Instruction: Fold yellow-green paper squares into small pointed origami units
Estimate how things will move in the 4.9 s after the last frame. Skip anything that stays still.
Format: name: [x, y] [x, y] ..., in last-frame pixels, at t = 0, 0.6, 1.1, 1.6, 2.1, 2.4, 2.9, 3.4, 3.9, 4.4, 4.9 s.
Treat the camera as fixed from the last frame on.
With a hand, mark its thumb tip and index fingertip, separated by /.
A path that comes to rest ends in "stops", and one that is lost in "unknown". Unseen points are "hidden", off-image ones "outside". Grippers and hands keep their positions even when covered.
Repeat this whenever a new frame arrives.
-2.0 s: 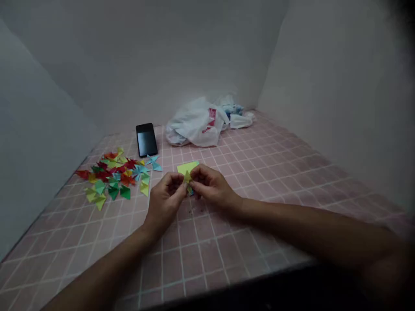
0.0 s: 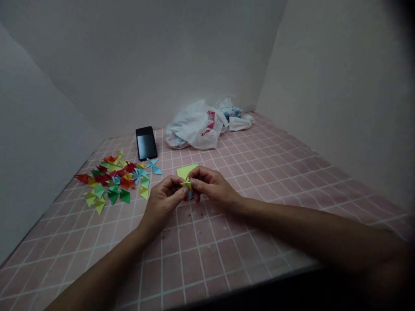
left hand: [190, 188]/[186, 187] [192, 187]/[189, 188] [189, 185]/[187, 191] [184, 181]/[181, 186] [189, 183]/[188, 187] [188, 184]/[188, 187] [187, 183]/[189, 184] [191, 183]/[187, 189] [190, 182]/[187, 189] [188, 183]/[187, 191] [187, 184]/[187, 194]
right hand: [188, 181]/[189, 182] [189, 184]/[194, 187] [185, 186]/[192, 193] [184, 191]/[190, 186] [188, 186]/[190, 184] [187, 188]/[190, 185] [187, 189]/[189, 187] [191, 184]/[193, 186] [191, 179]/[193, 186] [187, 182]/[190, 183] [192, 177]/[197, 192]

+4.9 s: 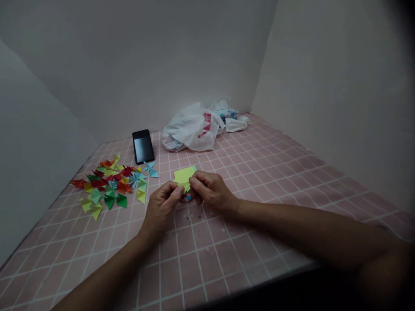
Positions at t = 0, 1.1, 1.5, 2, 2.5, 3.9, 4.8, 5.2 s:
yellow-green folded origami unit: [185, 186] [184, 185] [180, 183] [177, 187] [170, 183] [173, 180] [174, 183] [174, 184]
left hand: [184, 187]/[185, 197] [185, 187]/[186, 196] [180, 185]/[182, 194] [179, 184]/[177, 189] [170, 177]/[169, 186] [174, 184]/[173, 185] stops
right hand: [189, 180]/[194, 194] [184, 184]/[191, 189] [179, 190]/[190, 195] [178, 194]/[184, 198] [169, 188]/[173, 188] [174, 184]/[178, 186] stops

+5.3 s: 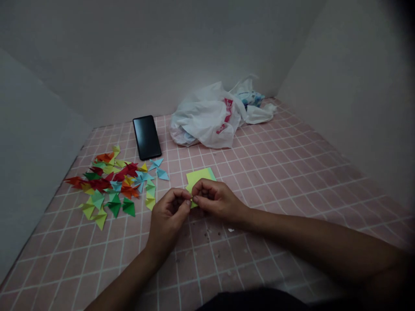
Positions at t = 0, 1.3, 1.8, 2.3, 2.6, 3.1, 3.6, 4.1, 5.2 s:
left hand: [190, 201]/[189, 199] [192, 200]/[191, 202] [191, 198]/[191, 201] [194, 196]/[192, 198] [191, 197]/[190, 198] [192, 199]/[191, 197] [192, 196]/[188, 197] [189, 197]/[187, 205] [196, 201]/[194, 212]
right hand: [191, 200]/[193, 199] [196, 200]/[197, 205] [193, 198]/[196, 201] [193, 195]/[195, 198] [194, 198]/[196, 201] [193, 199]/[195, 201] [192, 196]/[193, 192] [191, 204]/[195, 208] [197, 187]/[205, 203]

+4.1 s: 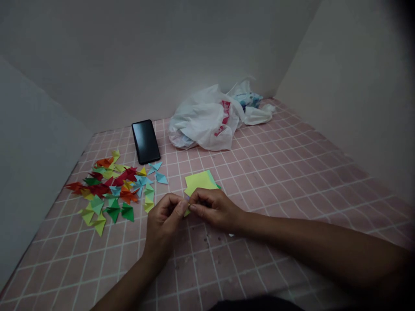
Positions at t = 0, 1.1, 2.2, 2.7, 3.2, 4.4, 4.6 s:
yellow-green folded origami unit: [187, 207] [195, 200] [190, 193] [190, 197] [190, 201] [190, 197] [190, 198]
left hand: [187, 201]/[186, 210] [194, 205]/[192, 217] [188, 200]/[182, 197] [185, 197]/[188, 200] [187, 199]/[188, 203] stops
right hand: [189, 209]/[194, 212] [195, 191]/[204, 207] [197, 194]/[197, 198] [197, 197]/[195, 203] [198, 203]/[191, 206] stops

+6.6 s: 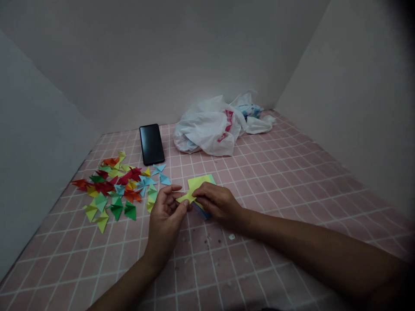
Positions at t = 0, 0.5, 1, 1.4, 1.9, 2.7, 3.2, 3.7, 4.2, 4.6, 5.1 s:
yellow-green folded origami unit: [188, 198] [189, 198] [190, 200] [194, 196] [196, 199] [195, 199] [196, 200] [195, 198] [195, 201] stops
left hand: [190, 199]/[179, 188] [190, 200]/[182, 190] [191, 201]/[184, 191] [188, 196]/[187, 198] [194, 203]/[192, 200] [191, 202]/[191, 202] [191, 203]/[190, 200] [191, 202]/[189, 198] [189, 204]/[186, 195] [193, 204]/[188, 195] [194, 203]/[190, 200]

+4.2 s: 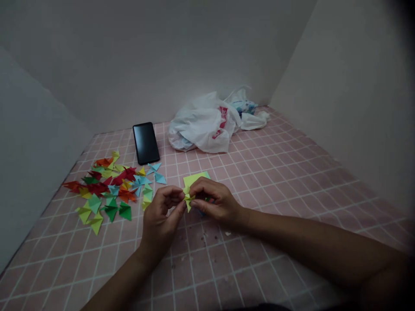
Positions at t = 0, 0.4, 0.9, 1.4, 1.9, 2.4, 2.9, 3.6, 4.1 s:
yellow-green folded origami unit: [187, 199] [189, 199] [187, 199] [187, 199] [189, 204] [138, 204] [77, 235] [111, 181] [123, 162]
left hand: [184, 202]/[181, 193] [188, 201]/[182, 193] [189, 201]/[185, 198] [187, 200]/[182, 197] [186, 199]/[183, 196] [144, 195]/[137, 192] [96, 220]/[95, 217] unknown
right hand: [189, 204]/[191, 202] [192, 199]/[191, 202] [192, 199]/[192, 202] [190, 198]/[190, 197] [190, 197]/[188, 196] [193, 194]/[190, 194] [193, 196]/[190, 196] [193, 192]/[191, 196] [195, 190]/[193, 192]

